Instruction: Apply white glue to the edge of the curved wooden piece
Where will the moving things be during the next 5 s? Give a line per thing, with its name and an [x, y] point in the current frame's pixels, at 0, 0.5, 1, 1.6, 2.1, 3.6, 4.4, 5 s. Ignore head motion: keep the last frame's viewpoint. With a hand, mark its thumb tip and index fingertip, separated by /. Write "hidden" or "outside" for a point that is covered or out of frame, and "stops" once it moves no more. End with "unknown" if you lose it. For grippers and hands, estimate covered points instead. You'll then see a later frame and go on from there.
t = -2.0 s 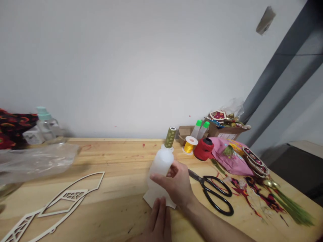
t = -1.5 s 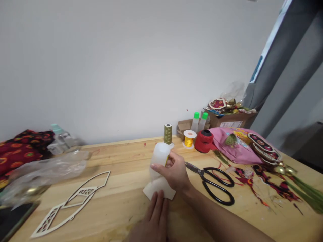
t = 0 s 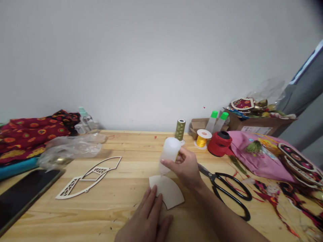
white plastic glue bottle: [169, 155] [166, 157] [159, 161] [158, 160] [157, 162] [154, 168] stops
left hand: [165, 213]/[160, 196] [169, 220]/[164, 201] [182, 231]/[175, 204] [186, 233]/[175, 204] [186, 233]/[175, 204] [184, 231]/[175, 204] stops
right hand: [161, 161]/[166, 154] [160, 162]/[165, 155] [151, 170]/[158, 163] [150, 169]/[157, 160] [149, 171]/[155, 161] [145, 181]/[154, 173] stops

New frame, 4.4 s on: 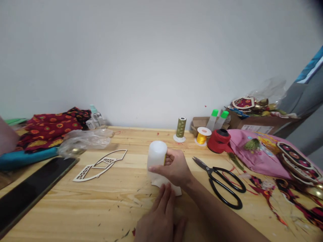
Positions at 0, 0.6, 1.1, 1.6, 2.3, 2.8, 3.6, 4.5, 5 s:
white plastic glue bottle: [156, 157] [155, 158] [167, 148] [162, 149] [165, 149] [168, 150] [176, 147] stops
left hand: [180, 213]/[172, 190] [180, 213]/[172, 191] [180, 214]/[172, 190] [172, 208]/[167, 191] [168, 208]/[167, 193] [169, 208]/[167, 192] [163, 202]/[164, 190] [158, 172]/[158, 174] [157, 179]/[158, 180]
right hand: [148, 168]/[156, 162] [148, 168]/[154, 161] [160, 153]/[165, 147] [156, 155]/[161, 149] [160, 156]/[164, 148] [162, 160]/[164, 151] [175, 141]/[174, 144] stops

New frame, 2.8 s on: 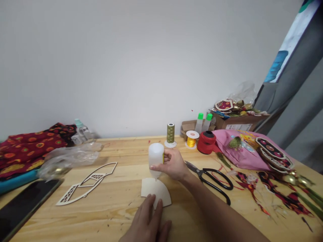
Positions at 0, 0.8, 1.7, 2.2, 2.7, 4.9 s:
white plastic glue bottle: [156, 159] [165, 155] [165, 156] [164, 156] [164, 156] [165, 154]
left hand: [162, 219]/[159, 203] [155, 214]/[156, 201] [148, 183]/[148, 184] [147, 190]/[149, 190] [151, 179]/[152, 178] [154, 190]/[155, 197]
right hand: [150, 170]/[153, 160] [163, 149]/[164, 152] [163, 149]/[163, 152] [165, 148]/[163, 151] [164, 148]/[162, 152] [165, 147]/[165, 149]

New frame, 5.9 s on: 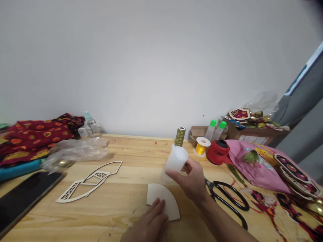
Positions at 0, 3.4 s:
white plastic glue bottle: [175, 164] [183, 180]
right hand: [166, 172]/[172, 166] [177, 197]/[181, 181]

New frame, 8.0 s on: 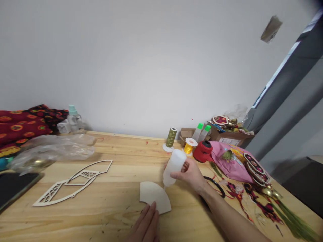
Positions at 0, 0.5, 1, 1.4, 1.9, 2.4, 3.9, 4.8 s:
white plastic glue bottle: [174, 167] [178, 181] [175, 175] [180, 178] [174, 190] [180, 189] [158, 171] [146, 172]
right hand: [172, 178]/[172, 166] [174, 189]/[175, 177] [173, 189]/[175, 178] [177, 191]/[177, 179] [172, 205]/[171, 187] [170, 202]/[171, 187] [151, 180]/[156, 169] [139, 184]/[145, 170]

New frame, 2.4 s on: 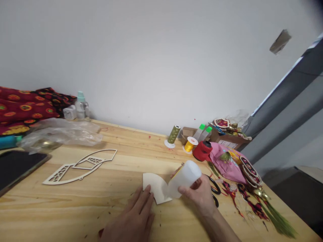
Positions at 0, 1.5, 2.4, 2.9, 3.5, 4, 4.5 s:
white plastic glue bottle: [184, 179] [164, 161] [153, 162] [155, 165] [168, 165] [156, 169] [159, 169]
left hand: [146, 212]/[152, 194] [171, 210]/[156, 192] [172, 222]/[156, 193] [172, 220]/[157, 191] [126, 187]/[145, 178] [129, 187]/[146, 184] [132, 186]/[146, 183]
right hand: [175, 189]/[175, 177] [159, 168]/[162, 159] [146, 171]/[151, 160] [151, 176]/[152, 163] [165, 174]/[164, 163] [150, 183]/[153, 171] [154, 184]/[155, 170]

